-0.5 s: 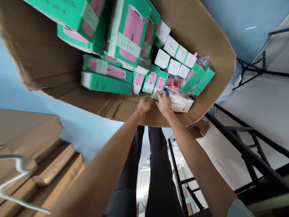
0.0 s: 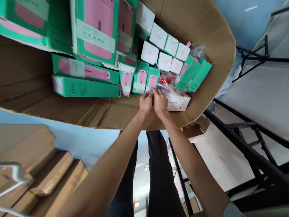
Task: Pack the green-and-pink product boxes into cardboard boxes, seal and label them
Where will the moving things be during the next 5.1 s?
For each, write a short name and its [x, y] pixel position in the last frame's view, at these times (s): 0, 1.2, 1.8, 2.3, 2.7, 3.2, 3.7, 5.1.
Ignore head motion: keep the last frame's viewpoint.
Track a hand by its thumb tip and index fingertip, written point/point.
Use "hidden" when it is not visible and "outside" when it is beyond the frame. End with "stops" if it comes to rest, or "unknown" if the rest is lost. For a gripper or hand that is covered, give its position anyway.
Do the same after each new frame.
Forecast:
green-and-pink product box: [153, 80] [148, 83] [150, 87] [160, 106] outside hidden outside outside
right hand: [155, 94]/[151, 90] [150, 69]/[151, 68] [150, 76]/[149, 74] [157, 96]/[166, 83] outside outside outside outside

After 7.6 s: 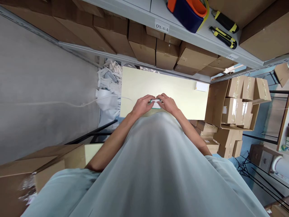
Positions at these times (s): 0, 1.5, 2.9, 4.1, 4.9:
green-and-pink product box: [156, 103] [160, 94] [162, 97] [147, 97] [145, 96]
left hand: [154, 102]/[157, 100] [147, 89]/[147, 93] [162, 108]/[151, 102] [139, 100]/[142, 101] [145, 106]/[146, 101]
right hand: [158, 102]/[156, 99] [169, 97]/[172, 87] [164, 86]/[164, 85] [151, 84]/[154, 83] [144, 82]/[150, 80]

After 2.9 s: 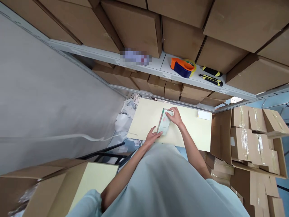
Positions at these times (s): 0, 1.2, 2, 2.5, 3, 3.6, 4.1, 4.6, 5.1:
green-and-pink product box: [164, 122] [153, 120] [151, 120] [156, 120] [159, 120] [161, 122] [157, 121] [155, 123] [145, 124]
left hand: [163, 131]/[156, 126] [144, 123]/[147, 124] [147, 128]/[150, 124] [153, 130]/[151, 123] [158, 131]/[152, 121] [158, 132]/[155, 123] [150, 129]/[154, 127] [146, 126]/[150, 123] [132, 126]/[139, 126]
right hand: [166, 113]/[167, 111] [154, 110]/[158, 110] [149, 109]/[154, 107] [156, 110]/[160, 109] [159, 110]/[164, 109] [160, 114]/[164, 111] [161, 113]/[164, 110] [153, 122]/[157, 115] [138, 132]/[139, 124]

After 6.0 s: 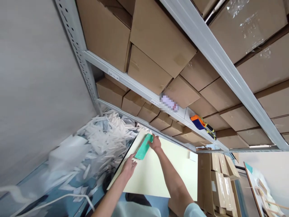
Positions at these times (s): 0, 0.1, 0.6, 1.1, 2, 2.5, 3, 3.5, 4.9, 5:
brown cardboard carton with white label: hidden hidden hidden hidden hidden hidden hidden hidden [191, 195] [190, 186]
left hand: [134, 154]/[134, 154] [134, 156]/[133, 156] [127, 186]/[128, 184] outside unknown
right hand: [149, 142]/[152, 135] [148, 143]/[152, 136] [150, 175]/[147, 165] outside unknown

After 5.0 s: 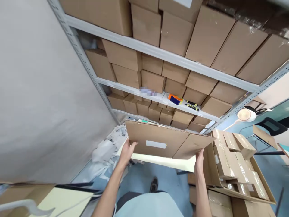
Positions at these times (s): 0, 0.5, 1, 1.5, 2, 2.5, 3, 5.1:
brown cardboard carton with white label: [166, 142] [174, 138] [170, 142] [167, 140] [171, 133] [171, 133] [168, 133] [167, 135]
left hand: [137, 142]/[135, 138] [149, 132]/[151, 129] [147, 125]/[150, 123] [154, 120]/[154, 120] [154, 122]/[154, 123] [155, 124]/[153, 124] [156, 127]/[157, 128] [158, 124]/[155, 118]
right hand: [203, 149]/[199, 145] [195, 142]/[195, 139] unknown

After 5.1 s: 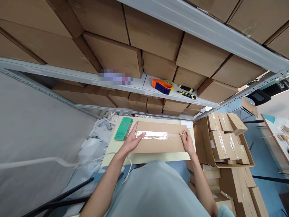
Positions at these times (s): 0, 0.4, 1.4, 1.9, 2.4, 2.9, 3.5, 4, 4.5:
brown cardboard carton with white label: [160, 137] [160, 138] [161, 138] [160, 138] [160, 137] [160, 138] [157, 141] [143, 163] [143, 163]
right hand: [181, 133]/[183, 135] [182, 134]/[183, 135] [179, 136]/[183, 135] [180, 136]/[183, 135] [181, 135]/[183, 134] [181, 135]/[183, 134] [179, 136]/[181, 135] [173, 130]/[171, 126] [163, 133]/[154, 132]

